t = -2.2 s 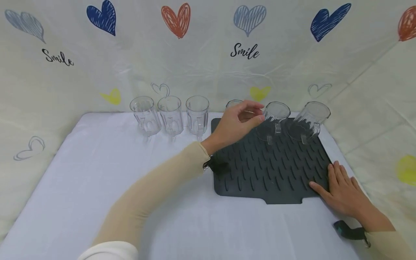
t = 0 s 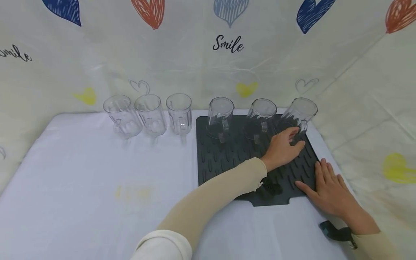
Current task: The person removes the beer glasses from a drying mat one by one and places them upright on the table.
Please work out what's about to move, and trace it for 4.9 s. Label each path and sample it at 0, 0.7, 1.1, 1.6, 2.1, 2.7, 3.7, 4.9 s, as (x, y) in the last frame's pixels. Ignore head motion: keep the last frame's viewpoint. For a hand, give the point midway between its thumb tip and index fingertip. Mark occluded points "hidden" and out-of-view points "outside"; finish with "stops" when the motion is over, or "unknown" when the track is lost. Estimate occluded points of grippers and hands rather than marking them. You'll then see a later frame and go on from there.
clear beer glass with handle: (298, 117) (301, 122) (315, 128) (318, 139) (311, 145) (300, 153) (264, 160) (251, 153)
left hand: (309, 135) (308, 141) (315, 145) (314, 155) (306, 165) (294, 173) (271, 179) (260, 173)
right hand: (316, 173) (315, 173) (315, 173) (316, 172) (315, 172) (316, 172) (317, 166) (299, 147)

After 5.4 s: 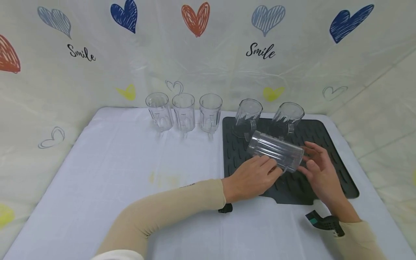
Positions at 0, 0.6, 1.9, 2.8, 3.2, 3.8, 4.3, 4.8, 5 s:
clear beer glass with handle: (276, 152) (270, 151) (289, 136) (275, 134) (275, 134) (275, 133) (258, 126) (232, 121) (216, 117)
left hand: (284, 172) (278, 172) (268, 151) (265, 148) (265, 148) (264, 148) (249, 144) (226, 140) (212, 136)
right hand: (308, 152) (295, 154) (316, 143) (300, 144) (300, 146) (318, 141) (339, 150) (336, 166) (337, 169)

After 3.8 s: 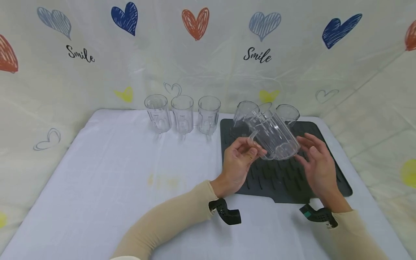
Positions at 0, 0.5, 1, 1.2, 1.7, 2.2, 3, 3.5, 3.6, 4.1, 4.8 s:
clear beer glass with handle: (273, 133) (257, 126) (232, 121) (216, 118) (189, 111) (150, 104) (121, 109) (128, 114) (130, 115) (135, 114) (136, 114)
left hand: (263, 148) (249, 143) (226, 140) (212, 136) (184, 129) (149, 121) (121, 125) (129, 126) (131, 126) stops
right hand: (313, 141) (332, 150) (329, 165) (330, 168) (330, 175) stops

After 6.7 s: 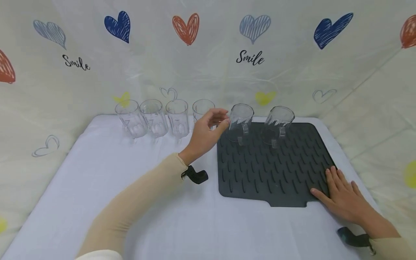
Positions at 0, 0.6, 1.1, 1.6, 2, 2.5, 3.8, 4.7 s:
clear beer glass with handle: (277, 125) (277, 125) (277, 125) (277, 125) (277, 125) (279, 125) (283, 132) (272, 142)
left hand: (234, 117) (273, 133) (281, 139) (281, 141) (285, 141) (288, 143) (283, 154) (271, 160)

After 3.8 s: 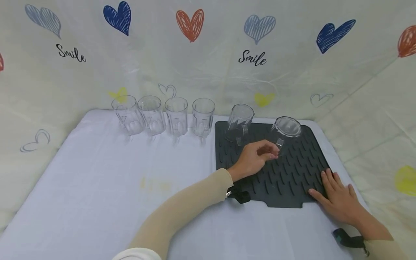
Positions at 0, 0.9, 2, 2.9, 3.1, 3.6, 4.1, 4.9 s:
clear beer glass with handle: (283, 134) (271, 144) (261, 149) (248, 147) (246, 146) (245, 143) (250, 138) (250, 127)
left hand: (283, 155) (272, 162) (266, 170) (254, 171) (252, 170) (251, 167) (242, 159) (238, 154)
right hand: (325, 180) (323, 149) (294, 141) (273, 149) (270, 148) (270, 146) (276, 142) (277, 136)

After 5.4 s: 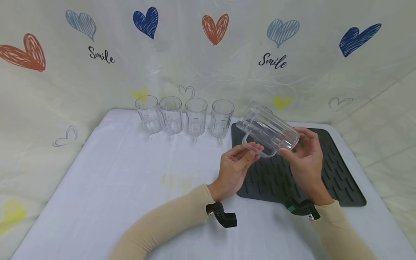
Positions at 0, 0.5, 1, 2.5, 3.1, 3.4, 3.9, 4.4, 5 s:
clear beer glass with handle: (269, 129) (268, 128) (265, 128) (237, 131) (224, 135) (218, 137) (222, 141) stops
left hand: (261, 149) (258, 144) (256, 143) (236, 152) (228, 157) (226, 158) (227, 164) stops
right hand: (293, 139) (291, 141) (288, 141) (347, 160) (345, 172) (346, 174) (344, 179) unknown

